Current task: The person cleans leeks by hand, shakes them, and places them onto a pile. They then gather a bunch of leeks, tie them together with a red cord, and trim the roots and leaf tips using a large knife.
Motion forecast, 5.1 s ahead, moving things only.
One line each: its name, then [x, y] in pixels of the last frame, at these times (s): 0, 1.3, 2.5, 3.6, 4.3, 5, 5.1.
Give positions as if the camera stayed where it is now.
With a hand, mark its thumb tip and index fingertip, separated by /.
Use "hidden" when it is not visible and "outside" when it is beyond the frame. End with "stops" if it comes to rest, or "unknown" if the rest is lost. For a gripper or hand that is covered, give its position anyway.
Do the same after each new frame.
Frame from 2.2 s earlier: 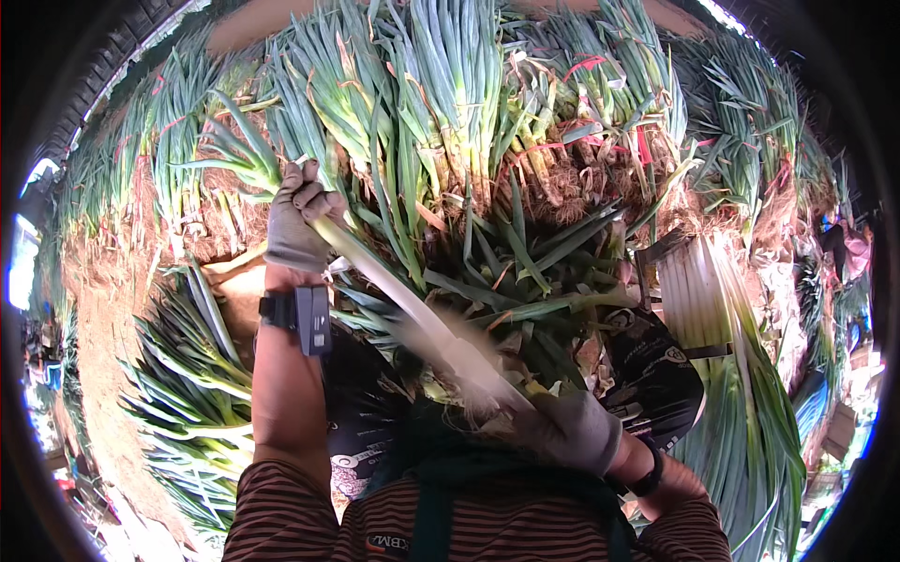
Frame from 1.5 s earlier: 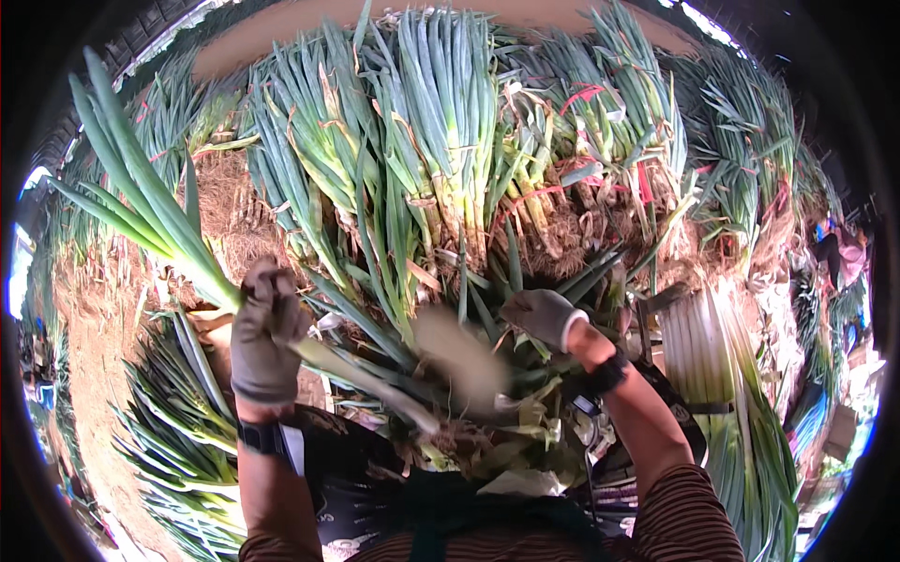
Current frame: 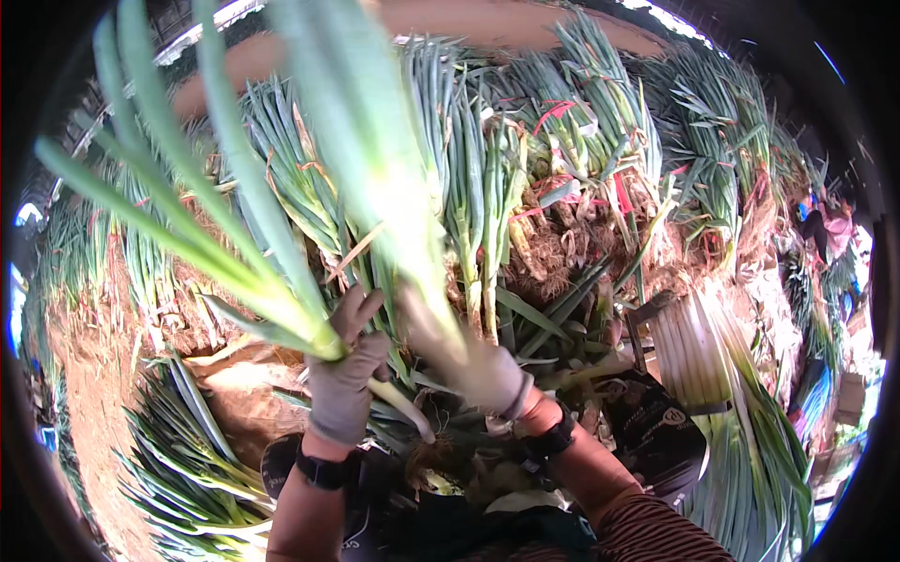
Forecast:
leek with roots: [332, 347] [356, 401] [285, 398] [342, 361] [348, 330] [304, 349] [259, 348]
leek with roots: [411, 260] [387, 298] [348, 364] [388, 302] [405, 304] [349, 338] [309, 338]
left hand: [379, 330]/[375, 302] [399, 390]/[403, 384] [346, 380]/[360, 390] [408, 357]/[399, 338] [418, 319]/[406, 306] [347, 329]/[342, 312] [304, 324]/[294, 310]
right hand: [442, 367]/[449, 351] [473, 423]/[474, 401] [505, 371]/[511, 365] [450, 379]/[451, 353] [507, 406]/[513, 377] [491, 390]/[513, 396] [519, 394]/[525, 392]

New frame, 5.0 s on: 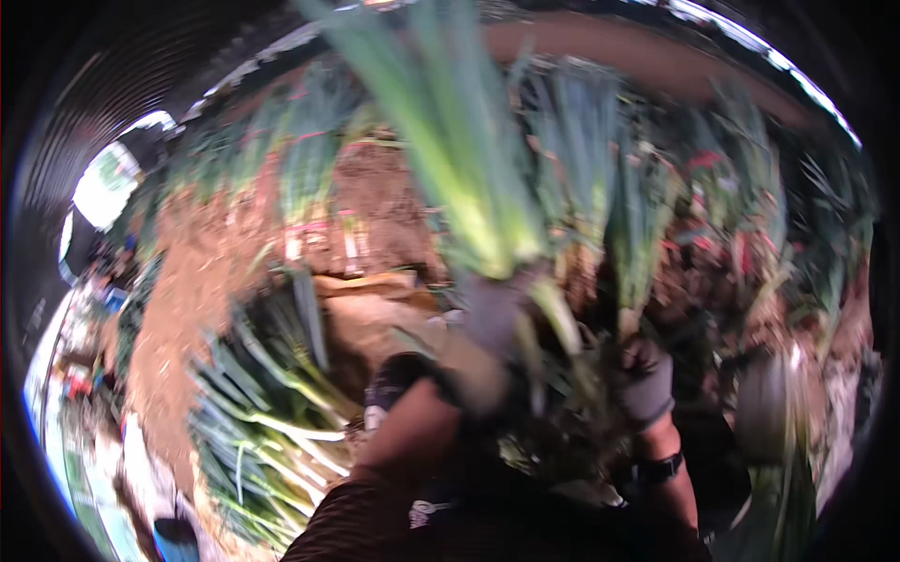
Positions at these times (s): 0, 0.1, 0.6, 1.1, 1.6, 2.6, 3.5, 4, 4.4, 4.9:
leek with roots: [492, 267] [455, 253] [454, 257] [454, 244] [432, 227] [391, 270] [510, 243] [606, 276] [742, 249] [819, 284]
leek with roots: [532, 270] [500, 260] [499, 266] [494, 278] [477, 250] [408, 267] [517, 224] [613, 259] [743, 225] [842, 189]
left hand: [535, 261]/[532, 250] [501, 247]/[495, 236] [491, 239]/[491, 229] [488, 240]/[490, 239] [472, 225]/[482, 215] [379, 234]/[384, 238] [490, 215]/[513, 209] [582, 241]/[602, 245] [700, 285]/[699, 250] unknown
right hand: [613, 360]/[630, 368] [629, 379]/[634, 379] [566, 399]/[582, 364] [603, 491]/[614, 484] [656, 391]/[657, 347] [719, 482]/[700, 482] [680, 318]/[715, 274] [618, 313]/[640, 252] [729, 237]/[704, 239] [808, 286]/[781, 280]

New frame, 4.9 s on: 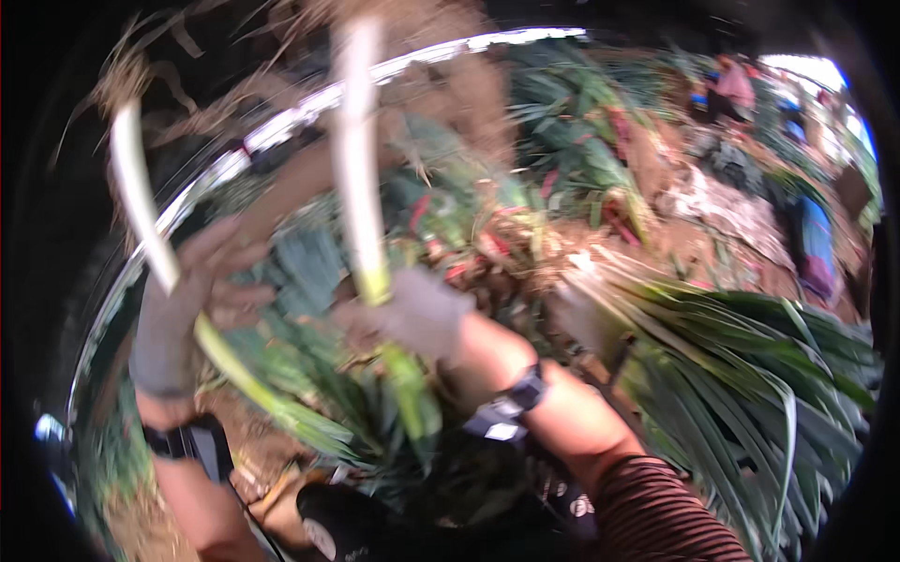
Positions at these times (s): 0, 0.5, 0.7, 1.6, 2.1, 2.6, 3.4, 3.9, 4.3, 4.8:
leek with roots: [374, 288] [308, 351] [299, 370] [156, 230] [727, 240] [650, 289] [662, 307] [651, 306] [660, 291] hidden
leek with roots: [204, 334] [279, 353] [271, 375] [127, 249] [719, 253] [645, 304] [656, 321] [645, 319] [652, 302] hidden
left hand: [202, 260]/[230, 226] [285, 294]/[300, 243] [298, 312]/[305, 279] unknown
right hand: [332, 321]/[339, 327] [298, 404]/[307, 396] [294, 421]/[300, 404] [313, 290]/[250, 198] [780, 315]/[759, 231] [681, 351]/[695, 322] [688, 353]/[689, 315] [682, 346]/[685, 317] [704, 306]/[716, 277] [630, 531]/[644, 518]

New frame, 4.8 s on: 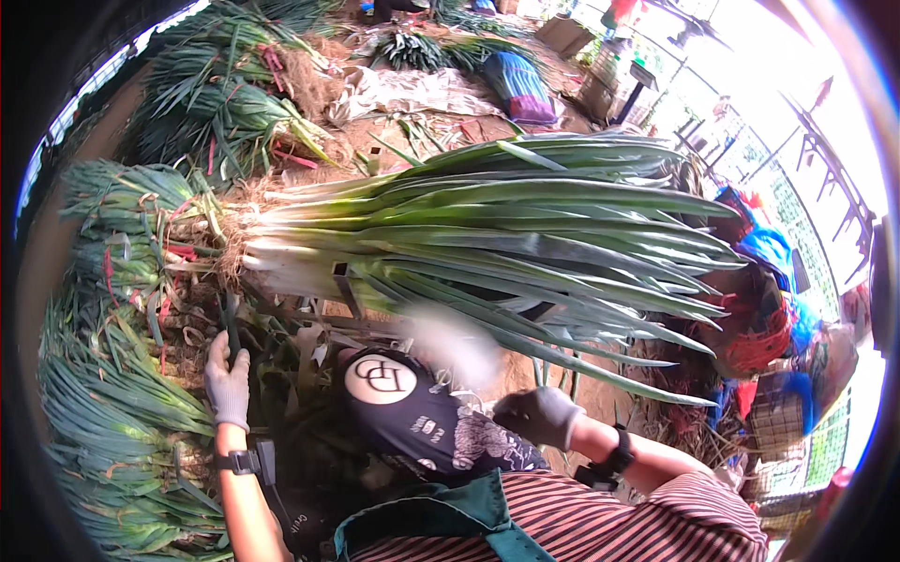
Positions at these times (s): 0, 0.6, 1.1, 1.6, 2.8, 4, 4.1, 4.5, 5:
slender leek with bent leaf: hidden hidden hidden hidden [214, 409] outside outside outside outside
metal bundling rack: [354, 316] [396, 317] [385, 320] hidden [355, 325] stops
stack of cleaned leeks: [450, 239] [484, 236] [516, 240] [371, 278] stops
left hand: [243, 355]/[228, 334] [286, 291]/[265, 259] [272, 294]/[257, 253] [215, 348]/[213, 332] [260, 529]/[260, 526] unknown
right hand: [498, 425]/[499, 404] [565, 302]/[552, 303] [514, 325]/[519, 318] [538, 436]/[535, 433] [244, 412]/[248, 400] [252, 457]/[262, 445] [231, 510]/[229, 496] outside [276, 415]/[281, 399]

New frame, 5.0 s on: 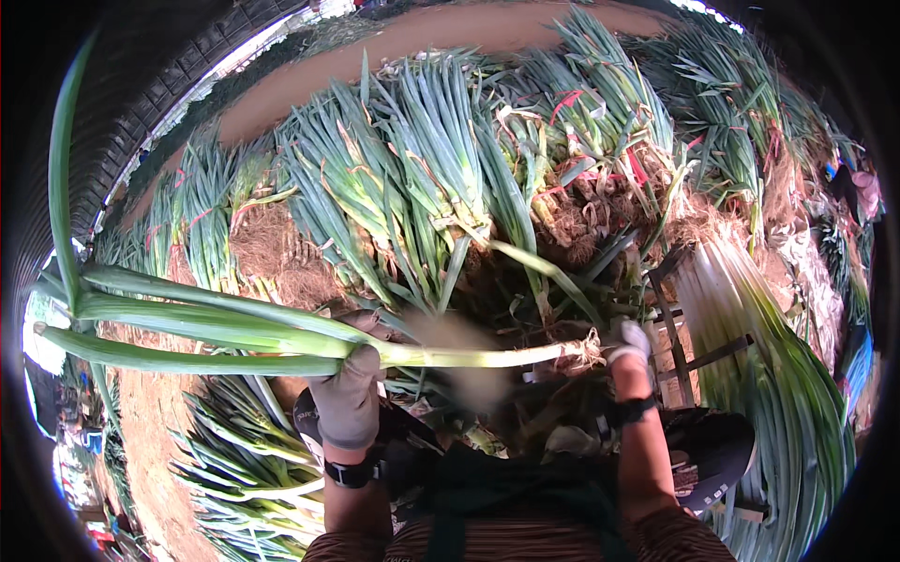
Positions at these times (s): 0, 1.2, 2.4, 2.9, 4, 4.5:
slender leek with bent leaf: [359, 351] [432, 276] [449, 278] [435, 278] [401, 289] [359, 304]
left hand: [365, 348]/[355, 314] [437, 296]/[437, 296] [454, 303]/[469, 306] [472, 347]/[472, 357] [392, 261]/[414, 260] [310, 261]/[339, 269]
right hand: [591, 324]/[603, 324] [497, 349]/[494, 342] [515, 343]/[510, 358] [520, 349]/[520, 362] [495, 359]/[506, 351] [535, 373]/[521, 368]

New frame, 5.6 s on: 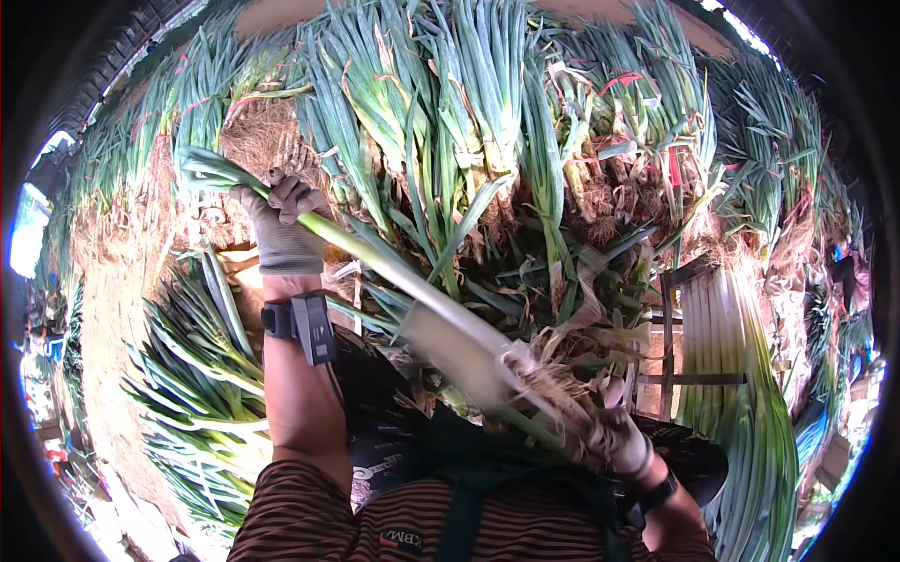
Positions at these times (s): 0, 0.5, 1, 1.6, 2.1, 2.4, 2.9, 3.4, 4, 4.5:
slender leek with bent leaf: [321, 228] [154, 245] [158, 470] hidden hidden hidden hidden hidden hidden hidden
thick leafy leek: [550, 208] [550, 208] [550, 208] [550, 208] [546, 223] [505, 195] [503, 221] [556, 276] [539, 272] [539, 283]
left hand: [233, 185]/[270, 182] [84, 250]/[116, 229] [147, 460]/[166, 456] [303, 205]/[312, 181] [461, 225]/[465, 222] [489, 226]/[489, 229] [502, 286]/[517, 263] [558, 310]/[557, 300] [547, 290]/[545, 288] [544, 299]/[541, 290]
right hand: [582, 439]/[561, 422] [630, 383]/[637, 361] [567, 361]/[570, 334] [518, 356]/[530, 353] [539, 268]/[540, 268] [522, 322]/[522, 295] [527, 326]/[497, 332] [589, 342]/[592, 331] [562, 351]/[566, 338] [585, 437]/[591, 425]

